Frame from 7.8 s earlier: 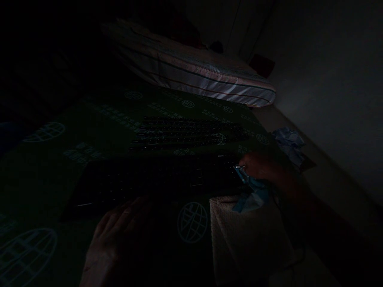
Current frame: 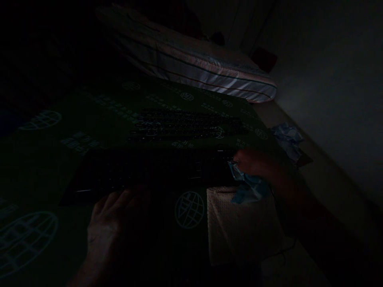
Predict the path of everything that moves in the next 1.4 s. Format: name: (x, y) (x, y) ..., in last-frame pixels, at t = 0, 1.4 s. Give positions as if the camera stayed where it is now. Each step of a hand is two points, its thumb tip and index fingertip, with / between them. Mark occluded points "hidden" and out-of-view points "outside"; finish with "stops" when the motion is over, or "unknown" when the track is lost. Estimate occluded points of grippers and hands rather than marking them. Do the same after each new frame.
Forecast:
right hand: (240, 166)/(238, 169) (244, 176)/(243, 181)

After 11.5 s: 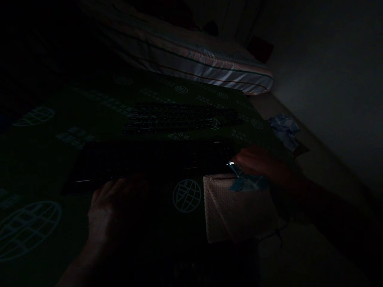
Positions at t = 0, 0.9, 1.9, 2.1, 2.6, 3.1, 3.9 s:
right hand: (237, 164)/(236, 166) (247, 164)/(247, 169) unknown

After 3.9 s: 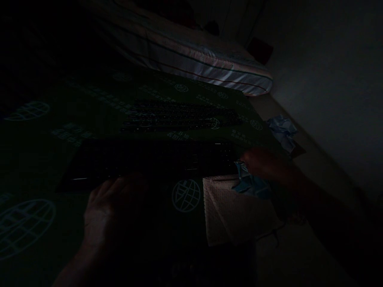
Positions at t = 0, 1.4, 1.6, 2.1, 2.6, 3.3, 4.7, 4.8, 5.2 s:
blue striped cloth: (250, 183) (250, 185) (250, 187) (249, 187) (248, 187) (247, 186) (197, 229) (196, 229) (195, 221)
left hand: (137, 192)/(146, 181) (138, 192)/(146, 183) (139, 192)/(146, 182) (139, 192)/(146, 183) (139, 191)/(144, 183) (138, 193)/(146, 185) (185, 202)/(184, 203) (184, 203)/(183, 203) (185, 200)/(186, 200)
right hand: (248, 165)/(246, 168) (244, 167)/(241, 169) (245, 169)/(242, 171) (247, 172)/(243, 174) (243, 170)/(240, 172) (241, 170)/(240, 176) (193, 206)/(185, 200) (190, 213)/(183, 201) (188, 221)/(182, 201)

